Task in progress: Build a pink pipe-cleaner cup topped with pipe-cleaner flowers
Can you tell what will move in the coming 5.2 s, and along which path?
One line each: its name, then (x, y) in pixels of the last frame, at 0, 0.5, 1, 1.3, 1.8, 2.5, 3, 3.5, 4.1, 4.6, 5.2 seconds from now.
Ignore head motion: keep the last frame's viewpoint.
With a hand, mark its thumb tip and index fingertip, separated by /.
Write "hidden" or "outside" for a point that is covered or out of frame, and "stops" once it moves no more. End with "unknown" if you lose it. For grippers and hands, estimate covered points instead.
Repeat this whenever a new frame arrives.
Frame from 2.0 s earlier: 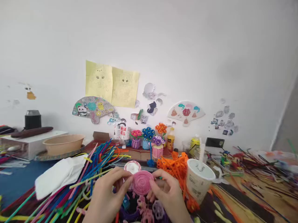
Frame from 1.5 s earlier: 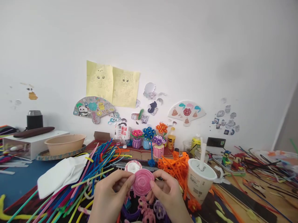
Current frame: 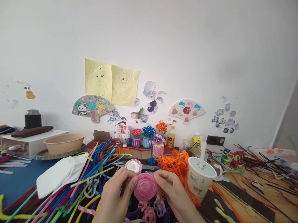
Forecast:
pink pipe-cleaner spiral disc: (145, 187) (144, 186) (143, 186) (145, 185) (146, 180) (132, 168) (132, 168) (132, 172) stops
pink and white pipe-cleaner cup: (133, 168) (133, 168) (133, 168) (133, 168) (133, 168) (133, 168) (130, 177) (131, 179) stops
left hand: (137, 177)/(135, 188) (138, 178)/(137, 186) (138, 177)/(136, 185) (137, 176)/(137, 184) (139, 179)/(139, 185) (126, 169)/(125, 171) (126, 161)/(125, 170) (126, 169)/(125, 176) (126, 166)/(127, 174) stops
right hand: (153, 174)/(150, 182) (148, 183)/(146, 184) (147, 181)/(146, 182) (149, 179)/(148, 182) (150, 176)/(151, 179) (152, 174)/(150, 174) (131, 183)/(132, 162) (131, 182)/(134, 165) stops

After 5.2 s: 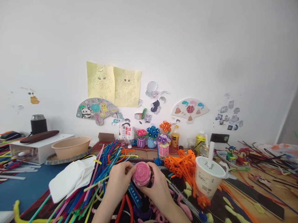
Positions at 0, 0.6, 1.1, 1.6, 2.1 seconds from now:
pink pipe-cleaner spiral disc: (142, 173) (143, 171) (142, 172) (143, 171) (148, 178)
left hand: (135, 167)/(136, 174) (138, 165)/(137, 172) (136, 165)/(136, 172) (137, 165)/(137, 172) (143, 169)/(141, 178)
right hand: (140, 184)/(144, 166) (141, 180)/(146, 163) (140, 181)/(146, 165) (138, 188)/(142, 167) (153, 171)/(149, 169)

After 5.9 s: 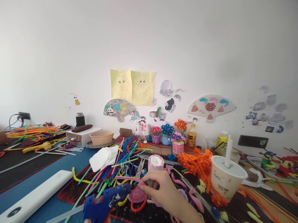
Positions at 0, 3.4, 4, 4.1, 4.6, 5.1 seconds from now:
pink pipe-cleaner spiral disc: (138, 194) (144, 186) (148, 175) (149, 174) (150, 170) (151, 164)
right hand: (138, 188)/(139, 190) (146, 183)/(145, 180) (152, 173)/(153, 171) (153, 170)/(154, 169) (155, 166)/(155, 166) (156, 162)/(156, 161)

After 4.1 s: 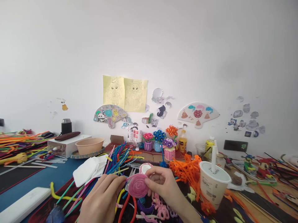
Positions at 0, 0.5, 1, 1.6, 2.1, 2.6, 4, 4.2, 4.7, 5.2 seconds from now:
pink pipe-cleaner spiral disc: (138, 186) (139, 181) (141, 175) (149, 163) (142, 159) (148, 168) (155, 175) stops
left hand: (121, 187)/(128, 182) (126, 183)/(129, 179) (130, 176)/(134, 171) (145, 159)/(147, 158) (138, 156)/(139, 157) (143, 161)/(147, 162) (152, 170)/(153, 166) (150, 168)/(153, 166) stops
right hand: (143, 182)/(144, 180) (145, 176)/(146, 177) (146, 172)/(146, 172) (155, 161)/(154, 162) (149, 178)/(157, 157) (153, 167)/(153, 160) (156, 165)/(157, 170) stops

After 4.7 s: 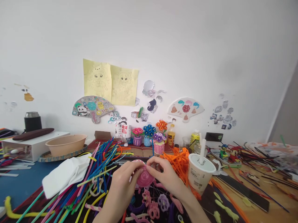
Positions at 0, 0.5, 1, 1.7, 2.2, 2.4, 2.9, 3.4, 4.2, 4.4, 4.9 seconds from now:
pink pipe-cleaner spiral disc: (145, 177) (144, 175) (145, 177) (144, 173) (145, 175) (144, 177) (146, 180) (145, 179) (144, 175) (141, 173) (136, 169)
left hand: (141, 168)/(145, 167) (140, 168)/(145, 166) (141, 169)/(146, 168) (142, 167)/(143, 163) (142, 169)/(145, 165) (143, 170)/(146, 167) (145, 171)/(147, 170) (144, 170)/(147, 168) (142, 168)/(144, 167) (139, 166)/(141, 165) (134, 161)/(134, 160)
right hand: (146, 166)/(146, 171) (145, 164)/(146, 169) (146, 166)/(147, 170) (146, 164)/(147, 168) (146, 164)/(147, 168) (146, 165)/(148, 169) (148, 168)/(149, 173) (148, 167)/(148, 172) (150, 160)/(148, 165) (152, 158)/(150, 154) (140, 178)/(140, 153)

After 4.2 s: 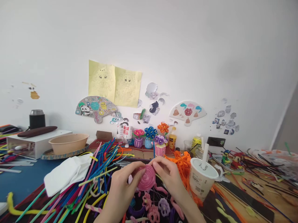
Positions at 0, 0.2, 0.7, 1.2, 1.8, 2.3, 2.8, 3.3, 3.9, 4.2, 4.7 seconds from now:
pink pipe-cleaner spiral disc: (146, 177) (143, 175) (138, 170) (138, 171) (137, 170) (134, 169) (141, 173) (143, 178) (145, 180) stops
pink and white pipe-cleaner cup: (135, 178) (135, 178) (135, 178) (135, 178) (135, 178) (139, 173) (139, 191) stops
left hand: (144, 170)/(146, 169) (141, 167)/(143, 167) (136, 163)/(136, 162) (136, 164)/(137, 160) (135, 163)/(136, 161) (133, 162)/(133, 160) (139, 166)/(139, 164) (143, 171)/(146, 165) (143, 171)/(144, 170) stops
right hand: (152, 163)/(150, 168) (154, 160)/(151, 156) (142, 181)/(142, 155) (137, 184)/(139, 161) (139, 187)/(144, 157) (139, 186)/(140, 161) (147, 165)/(145, 167) (146, 167)/(146, 171) stops

